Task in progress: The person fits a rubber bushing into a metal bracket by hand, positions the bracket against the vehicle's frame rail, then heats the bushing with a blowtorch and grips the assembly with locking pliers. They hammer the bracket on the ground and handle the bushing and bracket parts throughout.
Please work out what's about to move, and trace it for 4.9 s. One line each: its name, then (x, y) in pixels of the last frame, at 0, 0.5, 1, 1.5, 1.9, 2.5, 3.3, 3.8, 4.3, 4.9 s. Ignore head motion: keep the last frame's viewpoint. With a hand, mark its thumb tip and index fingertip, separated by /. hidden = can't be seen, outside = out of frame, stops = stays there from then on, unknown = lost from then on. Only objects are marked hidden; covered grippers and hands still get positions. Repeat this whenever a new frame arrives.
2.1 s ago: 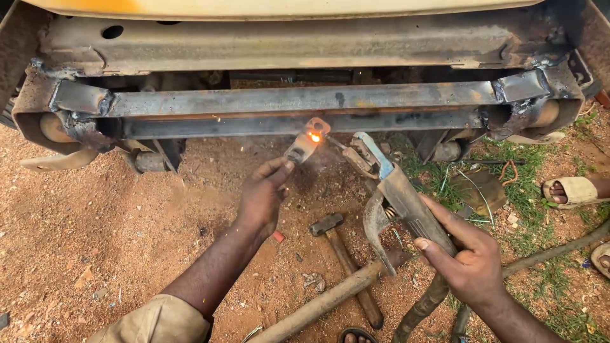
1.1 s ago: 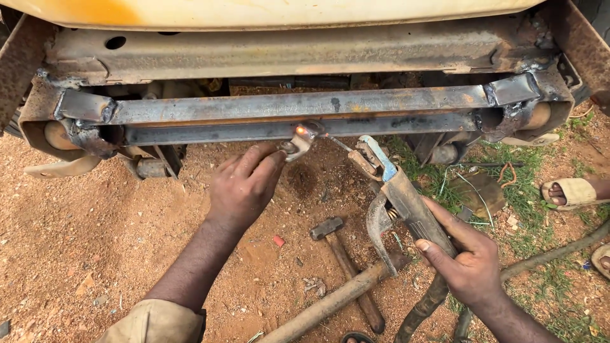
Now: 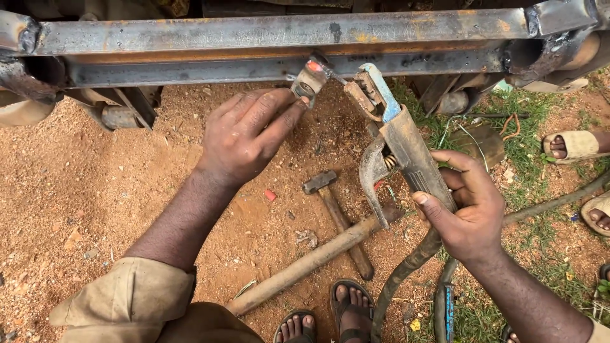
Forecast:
welding electrode holder with cable: (402, 138) (402, 135) (406, 135) (394, 134) (388, 137) (393, 142) (394, 141) (402, 139) (404, 130) (394, 132)
left hand: (289, 110)/(301, 102) (289, 113)/(297, 102) (288, 115)/(294, 108) (294, 112)/(300, 101) (297, 114)/(300, 104) (292, 123)/(301, 105) (292, 121)/(301, 105) (298, 122)/(297, 113) (290, 113)/(294, 107) (293, 114)/(296, 107)
right hand: (420, 193)/(435, 154) (418, 193)/(433, 154) (419, 192)/(437, 155) (410, 190)/(425, 151) (405, 190)/(420, 152) (410, 198)/(424, 156) (412, 198)/(425, 156) (419, 197)/(434, 157) (419, 186)/(432, 150) (409, 188)/(421, 149)

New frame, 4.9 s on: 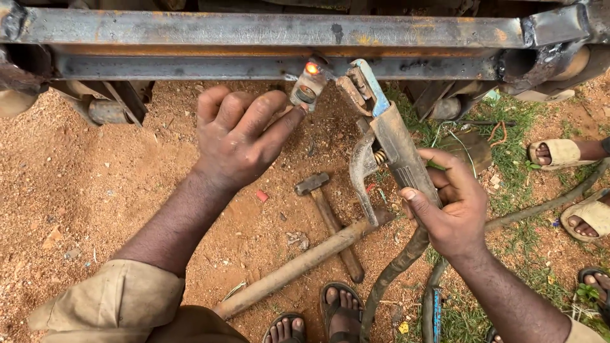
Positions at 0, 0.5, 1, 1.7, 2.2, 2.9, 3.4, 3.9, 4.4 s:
welding electrode holder with cable: (392, 134) (403, 139) (396, 140) (399, 140) (397, 141) (396, 141) (408, 140) (396, 142) (401, 141)
right hand: (405, 190)/(417, 152) (414, 196)/(428, 156) (412, 198)/(426, 158) (415, 198)/(429, 156) (414, 200)/(425, 158) (413, 199)/(426, 156) (422, 199)/(434, 157) stops

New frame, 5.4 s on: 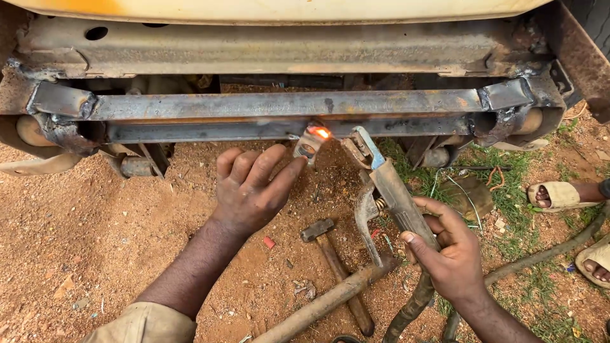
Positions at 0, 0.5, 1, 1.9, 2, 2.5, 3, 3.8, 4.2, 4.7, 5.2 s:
small bent metal bracket with bushing: (311, 143) (312, 141) (311, 142) (312, 151) (311, 154) (335, 211) (318, 245) (289, 268) (284, 268) (285, 270) (273, 269)
welding electrode holder with cable: (389, 184) (387, 186) (409, 195) (440, 246) (438, 245) (449, 238) (443, 235) stops
left hand: (292, 168)/(300, 159) (292, 167)/(300, 160) (292, 167)/(303, 153) (298, 177)/(297, 168) (293, 185)/(297, 174) (311, 210)/(309, 214) (300, 238)/(296, 242) (274, 279)/(271, 263) (275, 274)/(268, 271) (275, 277)/(272, 269) (266, 273)/(264, 264)
right hand: (406, 236)/(416, 200) (406, 237)/(414, 200) (429, 244)/(432, 207) (453, 265)/(460, 247) (453, 266)/(461, 249) (434, 248)/(435, 239) (356, 272)/(352, 272) (392, 323)/(389, 322) (399, 316)/(394, 317) stops

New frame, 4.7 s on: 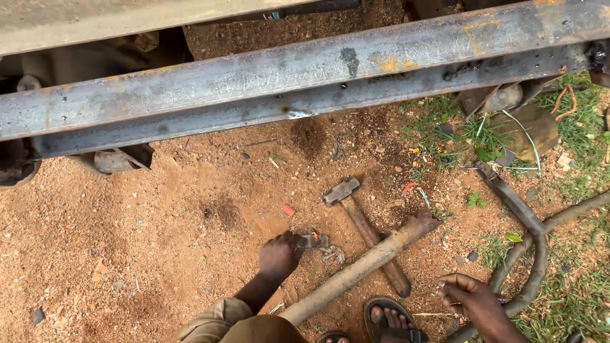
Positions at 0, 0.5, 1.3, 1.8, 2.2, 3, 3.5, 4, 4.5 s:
small bent metal bracket with bushing: (312, 241) (298, 242) (297, 243) (288, 241) (286, 240) (290, 241) (288, 235) (272, 223) (330, 214)
left hand: (301, 250)/(298, 241) (291, 248)/(288, 239) (286, 252)/(281, 242) (277, 252)/(272, 243) (276, 247)/(276, 253) (290, 261)/(288, 258) (284, 245)/(283, 249) (276, 223)/(263, 224) (321, 212)/(315, 197)
right hand: (447, 285)/(439, 284) (445, 285)/(437, 283) (441, 288)/(434, 287) (438, 285)/(430, 285) (436, 284)/(428, 282) (441, 285)/(432, 285) (440, 287)/(432, 287) (441, 283)/(432, 282) (448, 253)/(439, 250)

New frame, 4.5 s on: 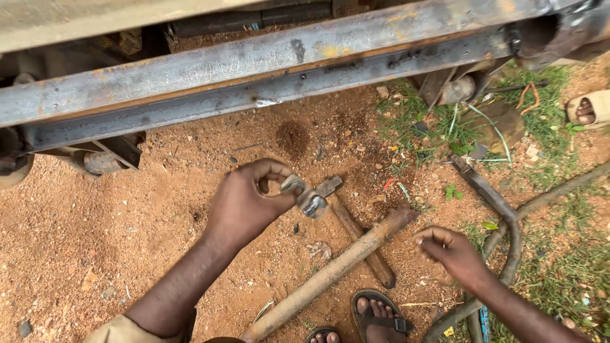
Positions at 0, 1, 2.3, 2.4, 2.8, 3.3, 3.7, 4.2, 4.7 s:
small bent metal bracket with bushing: (304, 195) (386, 230) (358, 185) (357, 186) (358, 188) (358, 186) (352, 178) (350, 177) (344, 183)
left hand: (296, 193)/(290, 181) (354, 203)/(356, 198) (325, 177)/(322, 171) (326, 176)/(323, 172) (324, 178)/(321, 172) (319, 175)/(320, 173) (310, 168)/(310, 158) (311, 170)/(306, 152) (314, 173)/(307, 148)
right hand: (423, 243)/(416, 242) (372, 219)/(374, 218) (367, 217)/(364, 216) (381, 204)/(379, 204) (419, 190)/(418, 185) (410, 192)/(407, 188) (407, 193)/(402, 187) stops

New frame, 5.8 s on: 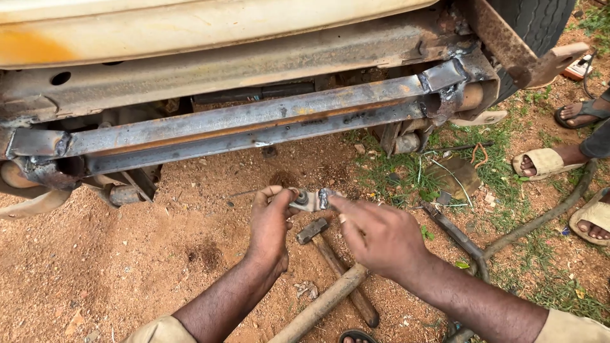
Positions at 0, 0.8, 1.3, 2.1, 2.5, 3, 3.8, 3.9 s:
small bent metal bracket with bushing: (315, 200) (319, 199) (324, 205) (311, 192) (319, 197) (314, 195) (281, 162) (275, 173)
left hand: (292, 196)/(287, 191) (292, 199)/(290, 196) (299, 204)/(309, 207) (294, 204)/(292, 201) (301, 210)/(297, 206) (297, 209)/(293, 203) (276, 173)/(268, 156) (295, 170)/(288, 144)
right hand: (347, 223)/(334, 200) (357, 227)/(349, 230) (350, 236)/(345, 239) (351, 235)/(345, 232) (346, 214)/(327, 199) (355, 241)/(341, 235) (376, 279)/(377, 274) (458, 258)/(458, 253)

